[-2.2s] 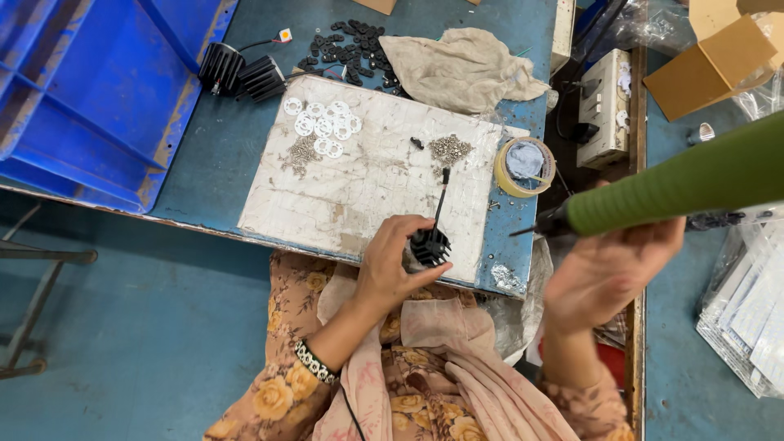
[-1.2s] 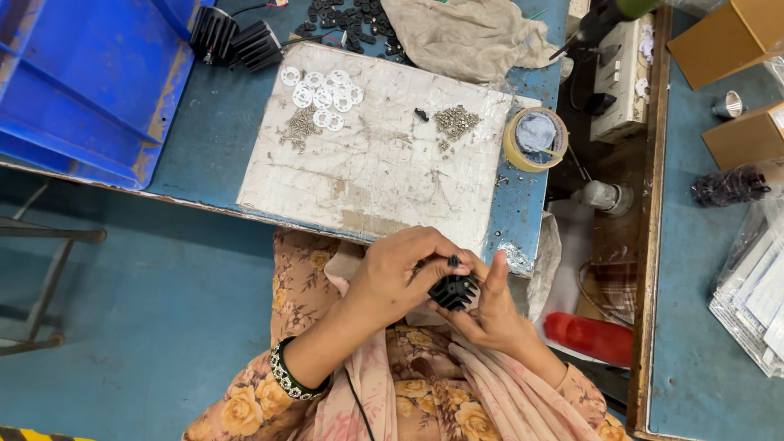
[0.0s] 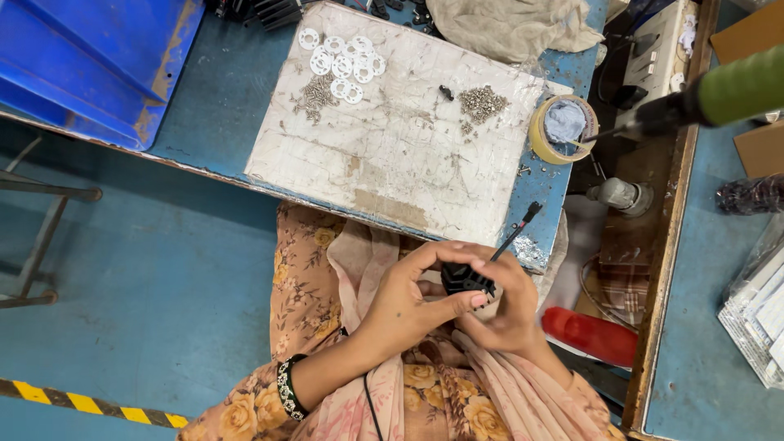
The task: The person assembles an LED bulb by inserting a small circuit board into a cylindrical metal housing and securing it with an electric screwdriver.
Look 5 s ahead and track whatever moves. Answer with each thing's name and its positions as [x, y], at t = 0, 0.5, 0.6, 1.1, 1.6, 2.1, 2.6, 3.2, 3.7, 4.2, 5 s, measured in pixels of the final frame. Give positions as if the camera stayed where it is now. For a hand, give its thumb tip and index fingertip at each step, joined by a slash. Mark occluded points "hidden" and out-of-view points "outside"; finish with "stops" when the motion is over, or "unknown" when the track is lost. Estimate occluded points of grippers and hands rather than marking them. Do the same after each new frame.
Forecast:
black finned LED housing with wire: [467, 278] [458, 287] [458, 286] [458, 289] [461, 290] [462, 301] [460, 302] [440, 230] [436, 210] stops
left hand: [478, 300]/[474, 261] [473, 302]/[477, 270] [471, 301]/[477, 269] [473, 301]/[481, 272] [465, 350]/[461, 260] [456, 326]/[462, 280] [459, 329]/[464, 283] [443, 248]/[442, 205] [437, 229]/[440, 185] [442, 222]/[440, 176] [453, 229]/[436, 201]
right hand: [452, 298]/[482, 259] [486, 297]/[482, 277] [485, 298]/[480, 281] [486, 302]/[482, 286] [481, 302]/[477, 269] [479, 309]/[474, 286] [475, 303]/[475, 284] [473, 256]/[510, 208] [448, 228]/[460, 202] stops

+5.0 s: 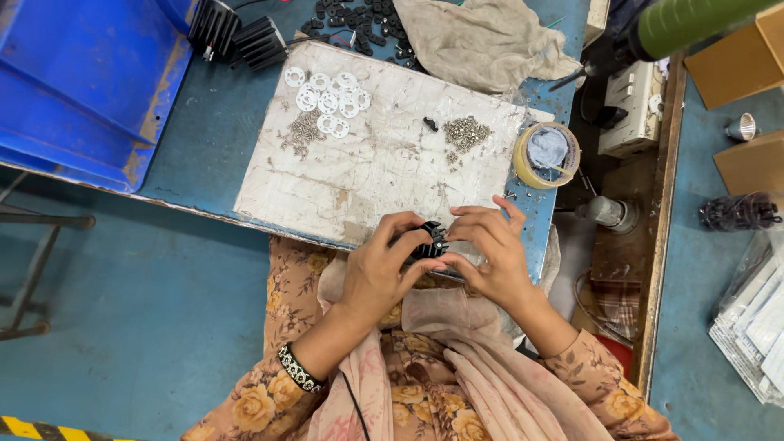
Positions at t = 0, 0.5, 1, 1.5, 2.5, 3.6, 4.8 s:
black finned LED housing with wire: [426, 243] [427, 244] [430, 247] [429, 243] [440, 247] [448, 229] [441, 227]
left hand: [441, 265]/[424, 237] [450, 262]/[427, 219] [450, 255]/[424, 216] [448, 253]/[426, 216] [442, 264]/[451, 226] [452, 247]/[449, 201] [385, 189]/[384, 181]
right hand: [439, 258]/[450, 237] [441, 267]/[440, 216] [440, 264]/[440, 225] [442, 258]/[442, 222] [433, 264]/[441, 218] [442, 234]/[445, 214] [433, 238]/[434, 212]

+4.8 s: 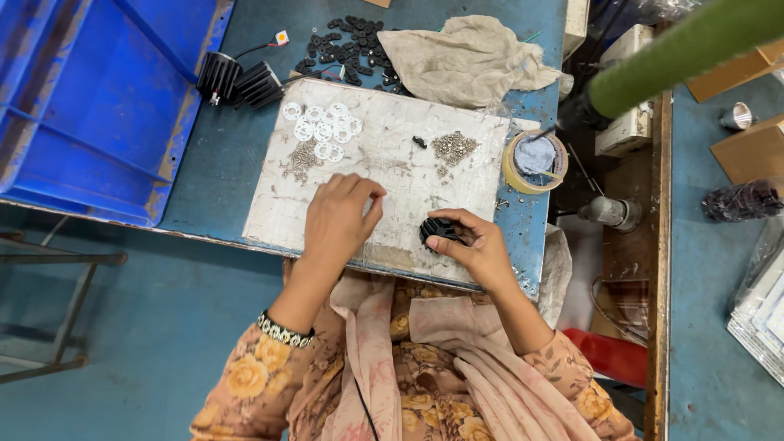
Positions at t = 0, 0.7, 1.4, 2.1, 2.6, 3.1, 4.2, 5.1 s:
left hand: [380, 201]/[378, 194] [481, 208]/[481, 204] [482, 175]/[487, 162] [441, 162]/[437, 159] [424, 195]/[435, 202] [417, 203]/[422, 205] [437, 231]/[435, 227] [425, 233]/[431, 211]

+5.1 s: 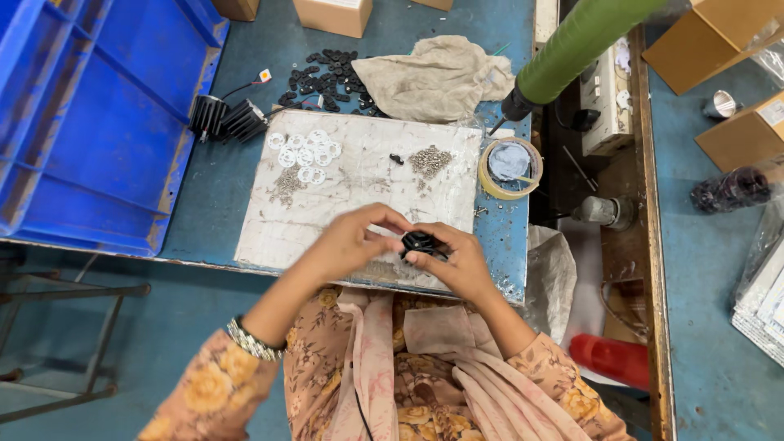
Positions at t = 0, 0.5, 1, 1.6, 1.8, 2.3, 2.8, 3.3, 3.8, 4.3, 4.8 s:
green electric screwdriver: [582, 42] [582, 42] [582, 42] [582, 42] [582, 42] [590, 155] [527, 206] [526, 196] [487, 181] [467, 176] [473, 174]
left hand: [400, 250]/[406, 228] [421, 274]/[416, 232] [427, 264]/[411, 223] [426, 266]/[414, 227] [434, 261]/[417, 223] [434, 260]/[414, 223] [428, 241]/[423, 225] [429, 241]/[424, 224] [430, 240]/[423, 219] [431, 239]/[423, 218] [434, 243]/[427, 229]
right hand: [411, 259]/[412, 234] [411, 263]/[416, 233] [416, 248]/[418, 235] [424, 250]/[435, 218] [658, 148]/[674, 98] [726, 168]/[615, 85] [731, 281]/[622, 148] [724, 265]/[609, 142] [678, 235]/[550, 148] [652, 231]/[535, 166] [647, 191]/[515, 141]

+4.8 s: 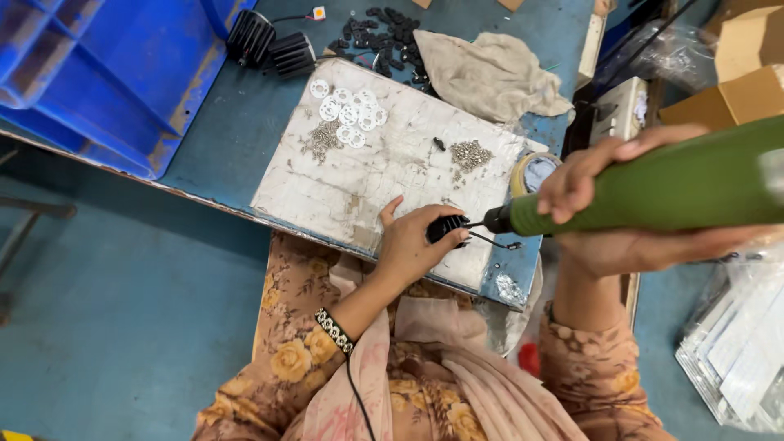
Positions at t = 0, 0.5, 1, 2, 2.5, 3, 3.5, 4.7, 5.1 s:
green electric screwdriver: [655, 187] [707, 243] [698, 238] [634, 247] [626, 240] [620, 224] [639, 200] [683, 247] [675, 247]
left hand: [468, 236]/[458, 220] [467, 262]/[461, 215] [470, 261]/[462, 217] [472, 248]/[458, 207] [473, 247]/[460, 207] [473, 244]/[461, 205] [475, 252]/[463, 210] [468, 259]/[473, 227] [469, 261]/[473, 227]
right hand: [757, 242]/[632, 164] outside/[756, 209] outside/[716, 191] [746, 318]/[668, 254] [734, 296]/[657, 243] [732, 282]/[614, 215] [728, 259]/[639, 158] [746, 316]/[672, 208] [742, 307]/[653, 212]

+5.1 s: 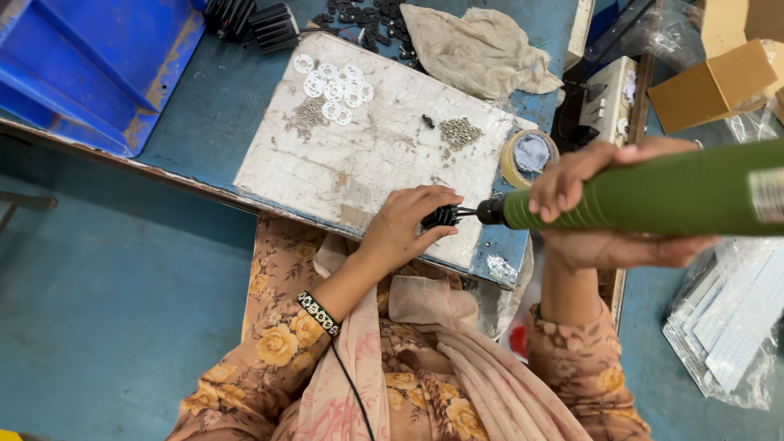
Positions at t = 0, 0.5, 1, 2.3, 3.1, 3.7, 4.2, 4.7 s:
green electric screwdriver: [649, 196] [664, 185] [657, 194] [634, 172] [630, 150] [638, 175] [633, 182] [627, 175]
left hand: [454, 233]/[457, 199] [455, 217]/[453, 192] stops
right hand: [711, 245]/[628, 162] [766, 242]/[658, 150] [748, 260]/[661, 155] [712, 227]/[622, 138] [701, 213]/[597, 123] [713, 230]/[625, 144] [727, 245]/[637, 141] [730, 232]/[633, 140]

